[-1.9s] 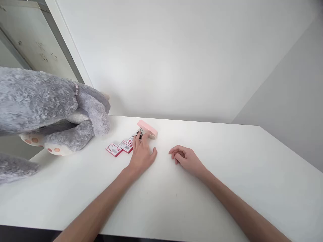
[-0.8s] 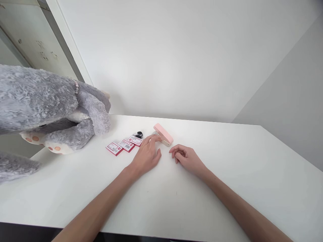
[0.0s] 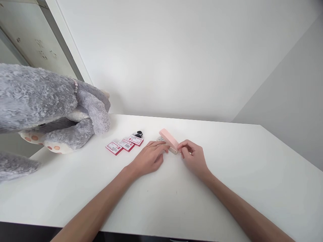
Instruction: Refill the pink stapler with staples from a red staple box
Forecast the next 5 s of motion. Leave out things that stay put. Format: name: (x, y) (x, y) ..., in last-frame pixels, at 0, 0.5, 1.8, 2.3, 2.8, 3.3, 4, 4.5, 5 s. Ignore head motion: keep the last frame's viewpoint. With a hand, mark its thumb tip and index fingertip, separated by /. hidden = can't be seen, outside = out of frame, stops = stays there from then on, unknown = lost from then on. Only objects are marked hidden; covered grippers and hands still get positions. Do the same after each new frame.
pink stapler: (169, 141) (170, 142) (174, 149) (173, 151) (174, 151) (174, 151) (174, 151) (181, 151) (179, 153)
left hand: (160, 155)/(170, 154) (159, 150)/(164, 143) (169, 152)/(165, 154) (170, 154)/(159, 159) (172, 156)/(158, 159) (173, 157)/(157, 159) (172, 159)/(167, 160) (172, 158)/(171, 156) (171, 161)/(171, 154)
right hand: (183, 150)/(179, 152) (174, 147)/(173, 141) (170, 152)/(172, 147) (170, 152)/(172, 148) (171, 153)/(172, 149) (171, 153)/(171, 149) (173, 149)/(171, 147) (184, 139)/(181, 141) (196, 133)/(196, 133)

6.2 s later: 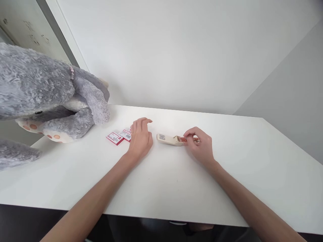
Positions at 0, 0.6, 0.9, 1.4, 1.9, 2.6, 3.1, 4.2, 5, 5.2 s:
red and white staple box: hidden (138, 132) (143, 124) (162, 130) (170, 138) (173, 141) (173, 141) (166, 130) stops
left hand: (146, 132)/(152, 122) (142, 131)/(138, 123) (150, 127)/(145, 118) (167, 141)/(162, 130) (174, 148)/(170, 138) (173, 148)/(171, 136) (169, 143)/(169, 130) (167, 129)/(160, 125) stops
right hand: (190, 137)/(185, 139) (194, 134)/(189, 132) (194, 135)/(190, 131) (190, 135)/(187, 132) (176, 142)/(175, 140) (173, 142)/(173, 147) (173, 142)/(171, 144) (174, 145)/(171, 143) (177, 141)/(172, 143) (176, 142)/(171, 142)

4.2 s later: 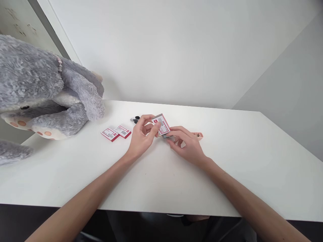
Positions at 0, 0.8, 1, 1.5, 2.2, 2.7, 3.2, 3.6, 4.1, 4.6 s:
red and white staple box: (161, 125) (160, 124) (160, 124) (161, 125) (161, 125) (161, 125) (163, 127) (162, 126) (159, 125) (148, 118)
strip of metal staples: hidden hidden hidden hidden hidden hidden hidden hidden (166, 138) (162, 144)
left hand: (162, 123)/(156, 120) (160, 122)/(154, 122) (161, 122)/(154, 122) (162, 123)/(155, 122) (162, 122)/(156, 123) (161, 122)/(155, 122) (164, 125)/(157, 124) (162, 124)/(157, 123) (158, 122)/(153, 122) (146, 113)/(142, 119)
right hand: (170, 140)/(167, 139) (173, 136)/(169, 138) (172, 137)/(167, 138) (173, 137)/(169, 139) (173, 136)/(170, 137) (172, 136)/(170, 139) (173, 136)/(170, 138) (173, 136)/(170, 136) (173, 137)/(169, 138) (167, 145)/(163, 146)

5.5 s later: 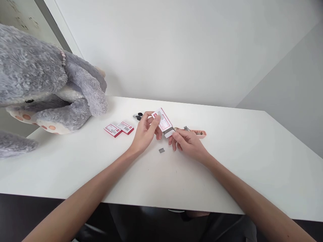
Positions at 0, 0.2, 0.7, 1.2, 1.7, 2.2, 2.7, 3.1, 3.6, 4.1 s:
red and white staple box: (163, 121) (164, 122) (168, 124) (169, 123) (164, 120) (165, 120) (169, 125) (151, 113) (134, 119) (136, 123)
left hand: (162, 115)/(160, 119) (164, 117)/(162, 120) (168, 121)/(166, 123) (169, 122)/(164, 127) (161, 115)/(155, 126) (166, 117)/(160, 126) (170, 123)/(168, 131) (149, 109)/(148, 119) (135, 115)/(134, 120) (134, 110)/(133, 109)
right hand: (172, 132)/(170, 145) (172, 132)/(171, 145) (171, 133)/(171, 140) (173, 134)/(179, 125) (173, 133)/(178, 125) (178, 126)/(173, 133) (177, 128)/(179, 136) (167, 140)/(170, 143) (166, 144)/(169, 147) (166, 149)/(167, 150)

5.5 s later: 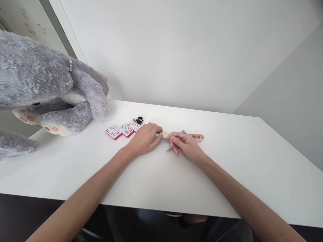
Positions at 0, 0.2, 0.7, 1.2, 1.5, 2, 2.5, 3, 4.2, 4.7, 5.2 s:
pink stapler: (179, 136) (179, 136) (179, 136) (179, 136) (179, 136) (179, 136) (179, 136) (179, 136) (173, 132) stops
strip of metal staples: (169, 150) (157, 156) (145, 161) (151, 166) (155, 156) (166, 136) (167, 135) (168, 137) hidden hidden hidden
left hand: (162, 136)/(162, 134) (161, 136)/(162, 134) (161, 136)/(162, 134) (161, 136)/(161, 135) (161, 136)/(162, 135) (162, 136)/(163, 134) (167, 137)/(165, 136) (170, 136)/(165, 139) (152, 124)/(154, 126) stops
right hand: (170, 136)/(168, 142) (170, 137)/(168, 141) (155, 168)/(146, 160) (154, 168)/(151, 168) (158, 157)/(152, 156) (168, 136)/(165, 138) (169, 135)/(166, 136) (168, 140)/(167, 138) (182, 130)/(179, 128) stops

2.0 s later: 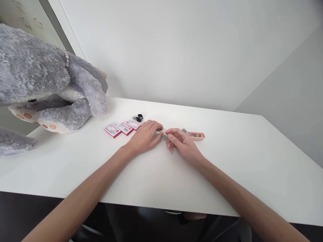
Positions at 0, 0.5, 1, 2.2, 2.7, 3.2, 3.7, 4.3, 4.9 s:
pink stapler: (180, 134) (180, 134) (180, 134) (173, 130) (173, 130) (173, 131) (173, 132) (173, 123) (180, 130)
left hand: (161, 134)/(162, 132) (167, 135)/(165, 134) (170, 134)/(165, 137) (152, 122)/(153, 124) (152, 122)/(154, 124) (153, 122)/(154, 124) (154, 122)/(155, 125) (148, 119)/(151, 121) (162, 124)/(159, 128)
right hand: (168, 134)/(165, 136) (169, 133)/(166, 134) (168, 138)/(167, 137) (183, 127)/(179, 126) (183, 128)/(179, 127) (182, 128)/(179, 127) (180, 130)/(177, 129) (193, 118)/(191, 114) (187, 122)/(190, 118)

